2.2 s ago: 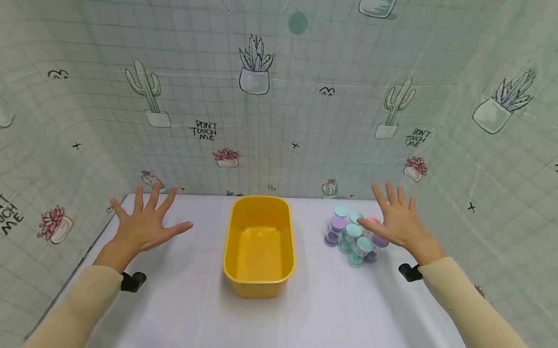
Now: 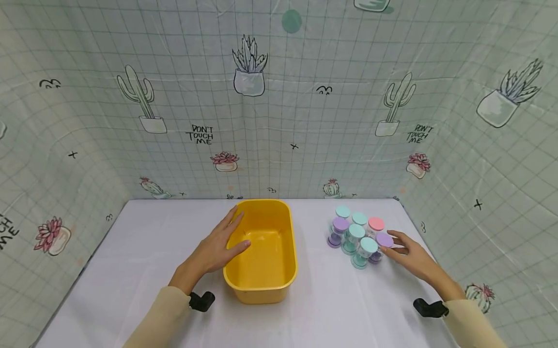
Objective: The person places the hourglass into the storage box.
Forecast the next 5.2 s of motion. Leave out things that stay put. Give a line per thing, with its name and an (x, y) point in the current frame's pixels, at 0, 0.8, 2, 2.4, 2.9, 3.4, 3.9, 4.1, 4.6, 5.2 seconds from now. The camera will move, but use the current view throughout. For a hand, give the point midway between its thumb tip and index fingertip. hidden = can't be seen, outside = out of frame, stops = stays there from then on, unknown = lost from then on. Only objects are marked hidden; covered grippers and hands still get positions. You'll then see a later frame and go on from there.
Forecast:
purple hourglass: (380, 247) (379, 247) (406, 234) (402, 213) (360, 191) (303, 193) (270, 210) (262, 215) (256, 222) (253, 227)
right hand: (385, 238) (381, 238) (406, 221) (405, 200) (363, 179) (305, 185) (271, 202) (262, 208) (255, 216) (253, 220)

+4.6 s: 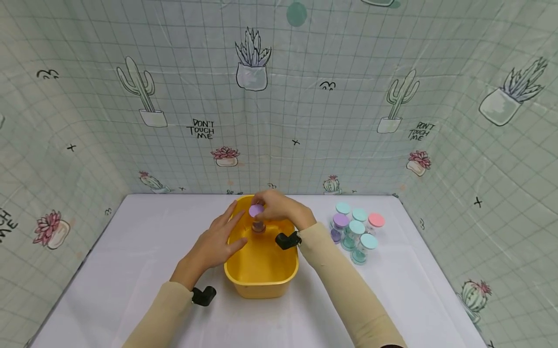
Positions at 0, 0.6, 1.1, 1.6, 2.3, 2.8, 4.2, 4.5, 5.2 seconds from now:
right hand: (256, 212) (254, 216) (252, 217) (253, 218) (254, 215) (283, 199) (373, 220) (369, 219) (368, 222)

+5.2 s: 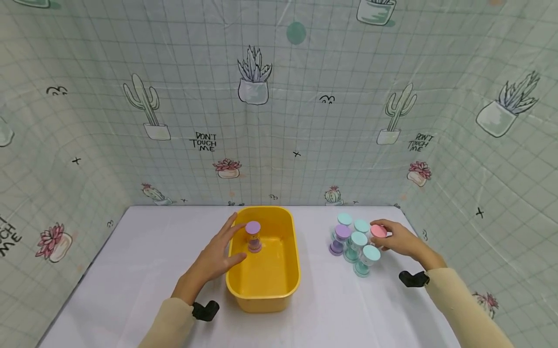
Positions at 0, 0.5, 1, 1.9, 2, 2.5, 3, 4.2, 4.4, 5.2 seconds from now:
pink hourglass: (375, 238) (379, 235) (388, 211) (332, 194) (325, 194) (294, 200) (277, 211) (271, 232) stops
right hand: (369, 232) (375, 227) (386, 202) (330, 185) (323, 186) (291, 194) (275, 207) (268, 231) stops

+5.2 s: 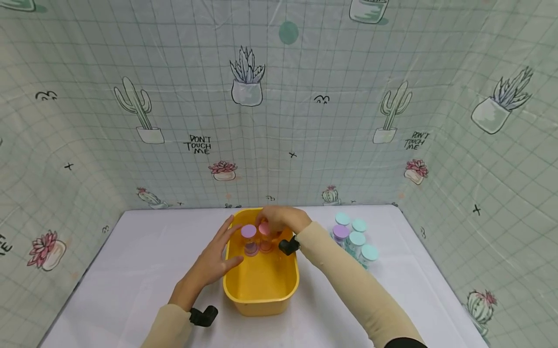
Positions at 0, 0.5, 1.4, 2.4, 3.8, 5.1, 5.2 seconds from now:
teal hourglass: (357, 228) (357, 228) (357, 228) (358, 229) (367, 202) (276, 213) (272, 217)
right hand: (265, 232) (274, 214) (357, 218) (358, 228) (365, 196) (275, 209) (271, 212)

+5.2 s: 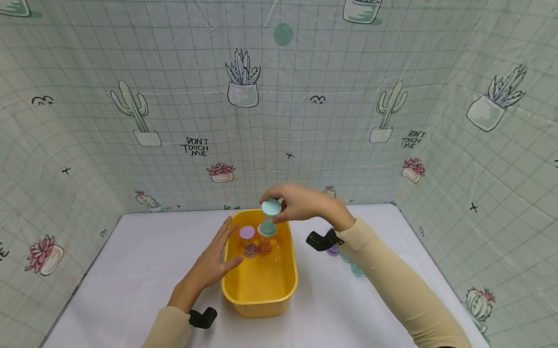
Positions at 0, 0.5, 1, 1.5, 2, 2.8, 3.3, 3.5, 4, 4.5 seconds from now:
teal hourglass: (269, 217) (261, 234) (253, 244) (251, 251) (250, 258) stops
right hand: (269, 213) (260, 228) (253, 241) (250, 246) (249, 252) (247, 252) (252, 244) (260, 234) (304, 222) (355, 234)

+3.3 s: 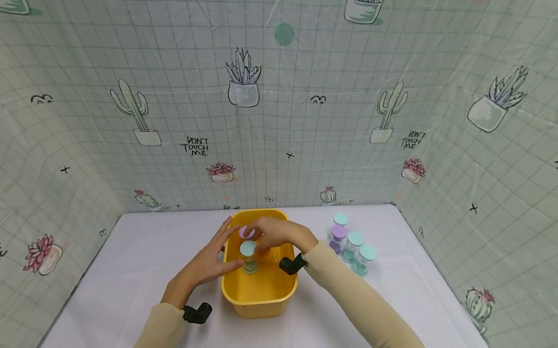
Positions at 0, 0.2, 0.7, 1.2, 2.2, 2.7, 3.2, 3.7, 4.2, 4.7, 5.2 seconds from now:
teal hourglass: (364, 260) (364, 260) (364, 260) (364, 260) (362, 257) (366, 263) (376, 256) (344, 241) (298, 233) (276, 236) (269, 246)
right hand: (252, 244) (260, 234) (304, 223) (355, 235) (363, 248) (364, 253) (368, 248) (341, 234) (294, 224) (276, 228) (267, 236)

